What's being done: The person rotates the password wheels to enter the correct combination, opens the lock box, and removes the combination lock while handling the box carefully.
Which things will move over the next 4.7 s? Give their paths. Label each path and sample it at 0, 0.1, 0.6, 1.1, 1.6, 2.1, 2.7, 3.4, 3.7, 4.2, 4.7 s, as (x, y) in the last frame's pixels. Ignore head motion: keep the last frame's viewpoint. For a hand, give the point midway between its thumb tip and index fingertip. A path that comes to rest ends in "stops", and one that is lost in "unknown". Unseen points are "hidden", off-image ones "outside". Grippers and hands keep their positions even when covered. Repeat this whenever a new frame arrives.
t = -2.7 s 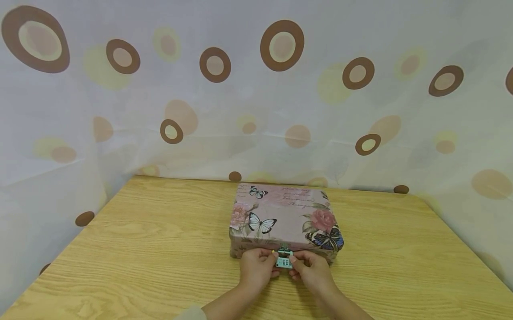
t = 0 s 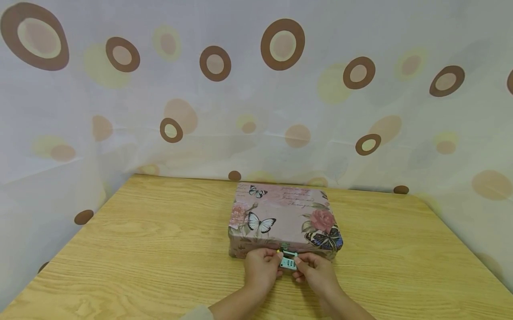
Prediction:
small turquoise combination padlock: (289, 261) (289, 261) (289, 263) (294, 267) (302, 272) (309, 275) (321, 277) (340, 279) (346, 278) (356, 276) (362, 269)
left hand: (286, 250) (287, 250) (287, 253) (292, 257) (301, 262) (309, 265) (320, 266) (338, 272) (342, 270) (352, 269) (360, 270)
right hand: (299, 255) (300, 255) (300, 257) (304, 260) (313, 264) (319, 268) (330, 269) (349, 270) (354, 269) (364, 268) (370, 262)

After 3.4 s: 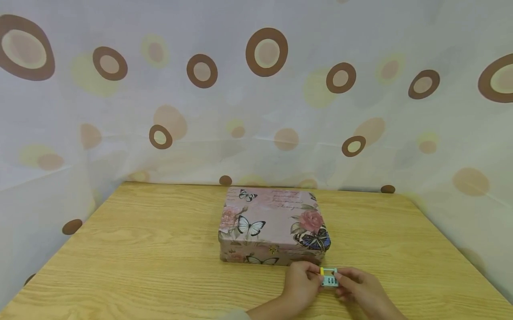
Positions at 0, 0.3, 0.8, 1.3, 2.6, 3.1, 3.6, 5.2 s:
small turquoise combination padlock: (329, 278) (335, 277) (345, 275) (351, 267) (345, 252) stops
left hand: (327, 271) (331, 269) (340, 268) (348, 268) (357, 265) (356, 264) (356, 263) (312, 300)
right hand: (338, 269) (343, 268) (353, 266) (358, 260) (356, 249) (354, 247) (354, 247) (350, 259)

